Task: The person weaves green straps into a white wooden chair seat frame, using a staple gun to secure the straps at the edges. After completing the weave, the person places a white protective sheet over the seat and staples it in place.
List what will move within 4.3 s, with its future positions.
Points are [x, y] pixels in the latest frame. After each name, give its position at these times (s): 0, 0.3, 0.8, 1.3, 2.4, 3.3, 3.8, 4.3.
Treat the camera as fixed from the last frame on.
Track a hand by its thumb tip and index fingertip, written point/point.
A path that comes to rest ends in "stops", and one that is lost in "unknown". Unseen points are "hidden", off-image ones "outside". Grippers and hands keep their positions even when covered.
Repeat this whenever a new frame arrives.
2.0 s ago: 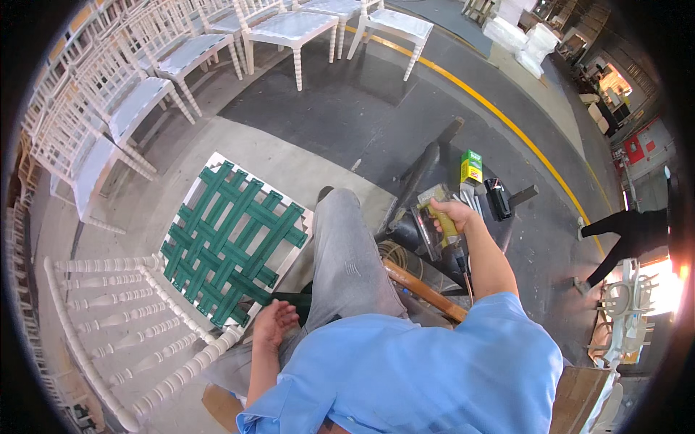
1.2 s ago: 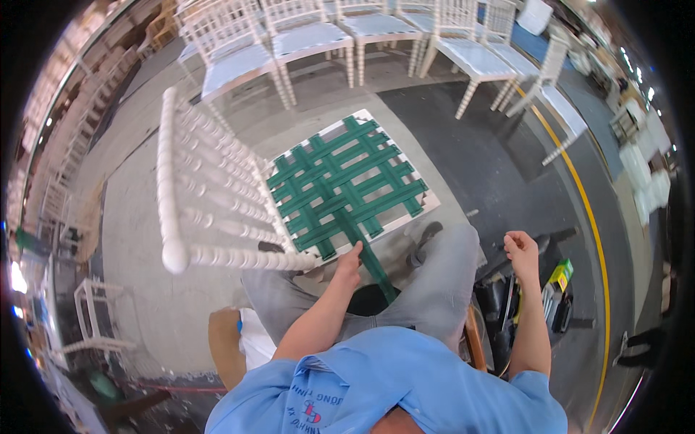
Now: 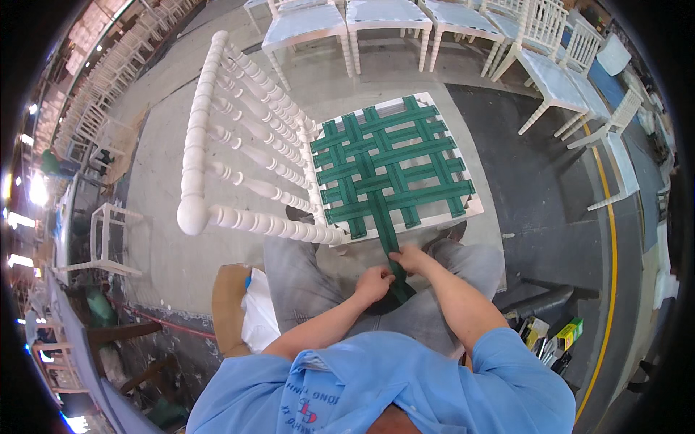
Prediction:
yellow pneumatic staple gun: [532, 334] [532, 334] [532, 334] [532, 334] hidden [531, 351] [542, 330] [418, 243]
green webbing strap: [395, 267] [396, 260] [398, 251] [392, 229] [380, 264] [397, 258] [392, 245] [403, 240]
left hand: [393, 274]/[389, 272] [399, 237]/[395, 206] [396, 237]/[398, 206] [396, 239]/[397, 208] [368, 227]/[376, 231] [391, 218]/[394, 218] [382, 217]/[386, 218] [389, 220]/[396, 217]
right hand: [387, 255]/[390, 261] [399, 259]/[401, 256] [403, 232]/[386, 247] [400, 210]/[385, 211] [402, 216]/[388, 218] [539, 345]/[543, 347] [533, 332]/[545, 319] [406, 237]/[412, 238]

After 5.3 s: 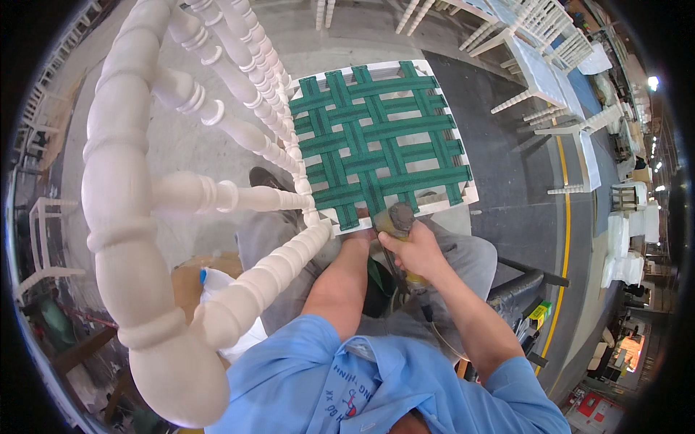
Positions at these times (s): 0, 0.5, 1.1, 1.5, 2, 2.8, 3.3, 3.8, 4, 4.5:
yellow pneumatic staple gun: [400, 239] [469, 273] [443, 255] [415, 233] [405, 238] [543, 327] [516, 331] [521, 321] stops
red-handled scissors: [491, 370] [491, 370] [491, 370] [491, 370] [491, 370] [491, 370] [491, 370] [492, 358] [493, 364] [493, 314]
green webbing strap: [378, 217] [378, 235] [367, 218] [367, 213] [367, 210] [361, 245] [361, 234] [339, 253] [337, 261] [342, 248]
left hand: [351, 198]/[366, 195] [384, 232]/[378, 243] [368, 197]/[374, 204] [366, 187]/[375, 193] [365, 188]/[376, 193] [375, 229]/[373, 230] [364, 196]/[365, 209] [341, 217]/[339, 223] [335, 222]/[339, 227] [342, 225]/[347, 230]
right hand: [381, 235]/[389, 236] [454, 241]/[451, 244] [420, 230]/[422, 235] [395, 220]/[399, 218] [387, 226]/[394, 221] [542, 302]/[536, 306] [514, 311]/[505, 318] [481, 361]/[492, 360] [489, 364]/[495, 362] [479, 310]/[492, 282]

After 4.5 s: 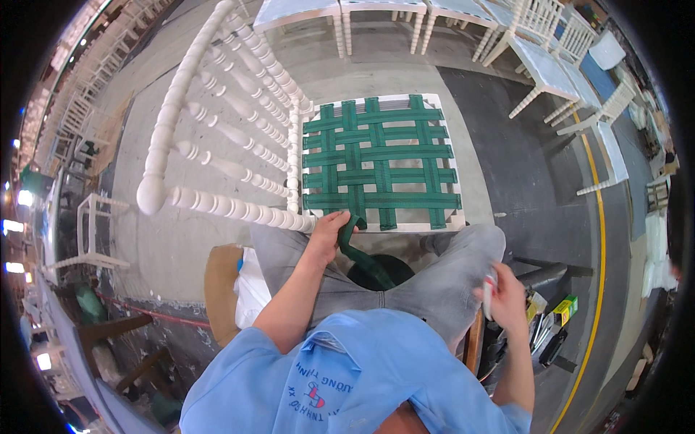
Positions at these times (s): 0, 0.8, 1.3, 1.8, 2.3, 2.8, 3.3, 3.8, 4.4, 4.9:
red-handled scissors: [489, 293] [393, 231] [411, 217] [523, 346] [512, 358] hidden hidden hidden hidden hidden
green webbing strap: [347, 230] [348, 226] [349, 214] [373, 239] [365, 247] [388, 231] [408, 210] [395, 212] [407, 159] [409, 150]
left hand: [347, 210]/[353, 215] [347, 206]/[351, 211] [343, 205]/[350, 208] [372, 235]/[371, 229] [362, 244]/[359, 242] [391, 214]/[395, 214] [407, 194]/[412, 195] [398, 200]/[404, 199] [396, 147]/[404, 147] [385, 139]/[402, 136]
right hand: [478, 293]/[491, 265] [397, 240]/[387, 222] [408, 231]/[411, 207] [522, 340]/[536, 339] [522, 358]/[533, 352] [526, 269]/[531, 259] [430, 178]/[428, 176] [392, 184]/[395, 182] [410, 150]/[412, 145] [415, 142]/[419, 143]

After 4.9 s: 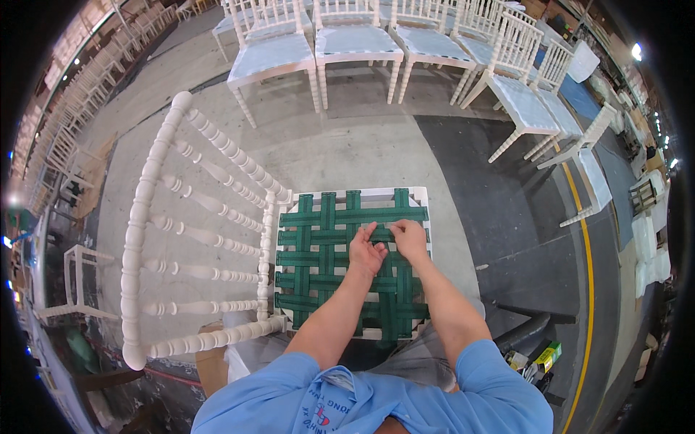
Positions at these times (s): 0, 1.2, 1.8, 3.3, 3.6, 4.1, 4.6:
green webbing strap: [384, 234] [378, 218] [377, 218] [378, 202] [379, 206] stops
left hand: [360, 225]/[376, 220] [390, 327]/[391, 332] [363, 223]/[358, 212] [373, 227]/[371, 211] [378, 214]/[376, 194] stops
right hand: [390, 226]/[394, 225] [382, 205]/[386, 211] [386, 208]/[384, 206] [380, 190]/[381, 190] [377, 191]/[379, 190] [496, 266]/[493, 266] [501, 377]/[509, 374]

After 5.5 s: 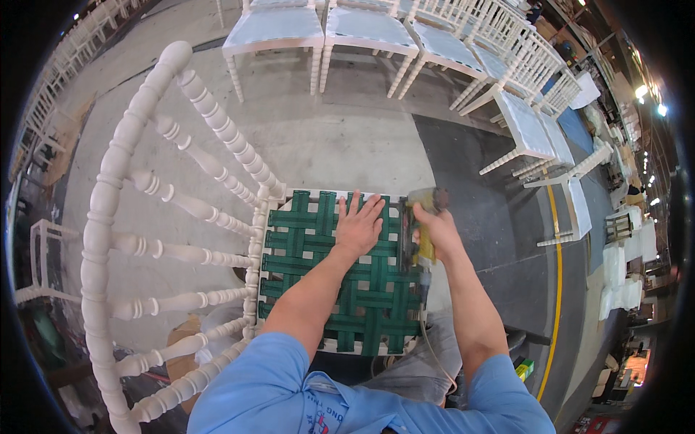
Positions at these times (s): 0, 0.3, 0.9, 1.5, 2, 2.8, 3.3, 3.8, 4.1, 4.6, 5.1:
yellow pneumatic staple gun: [422, 226] [408, 218] [401, 220] [398, 220] [412, 220] [490, 393] [485, 389] stops
green webbing strap: [386, 215] [382, 214] [378, 214] [375, 220] [385, 214] [385, 214] [353, 321] [359, 308] [363, 304] [368, 334] [367, 323]
left hand: [381, 219]/[383, 199] [382, 219]/[384, 198] [376, 218]/[378, 205] [374, 219]/[376, 209] [375, 217]/[378, 207] [378, 319]/[382, 323] [358, 318]/[356, 321] [362, 306]/[364, 308] [366, 303]/[367, 303] [374, 364]/[372, 361] [379, 334]/[381, 315]
right hand: [414, 204]/[414, 208] [395, 195]/[398, 204] [386, 197]/[390, 206] [382, 199]/[388, 207] [397, 200]/[401, 207] [502, 379]/[496, 379] [499, 371]/[502, 373] [491, 352]/[495, 346] [431, 326]/[429, 317] [370, 320]/[366, 324] [364, 335]/[371, 328]

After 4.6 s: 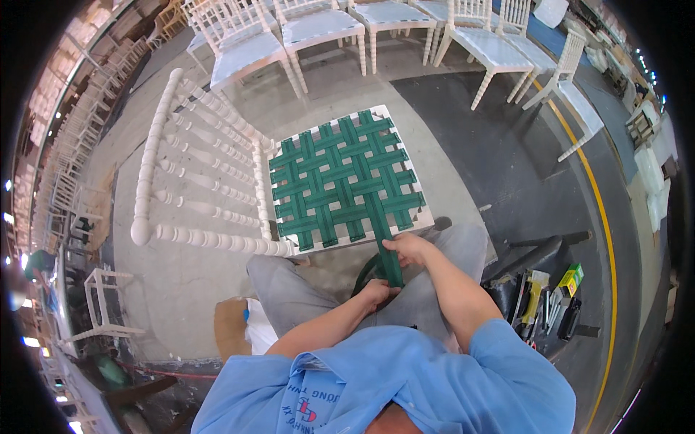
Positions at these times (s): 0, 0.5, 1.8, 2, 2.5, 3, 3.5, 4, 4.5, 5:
yellow pneumatic staple gun: [532, 296] [532, 296] [532, 296] [532, 296] [532, 296] [532, 296] [532, 296] [532, 296] [530, 301] [490, 254]
green webbing strap: [391, 264] [387, 253] [379, 246] [371, 247] [375, 264] [381, 278] [389, 272] [375, 254] [378, 250] [399, 249]
left hand: [402, 290]/[401, 289] [388, 247]/[383, 228] [384, 248]/[383, 214] [382, 256]/[383, 232] [372, 254]/[378, 257] [372, 254]/[380, 255] [380, 244]/[388, 245] [379, 232]/[384, 227] [395, 236]/[391, 229] [394, 236]/[393, 237]
right hand: [381, 242]/[381, 250] [389, 267]/[395, 261] [387, 225]/[378, 227] [386, 219]/[377, 221] [388, 219]/[380, 223] [388, 224]/[381, 229] [384, 241]/[382, 248] [388, 260]/[387, 263] [524, 300]/[532, 297] [476, 250]/[481, 242]

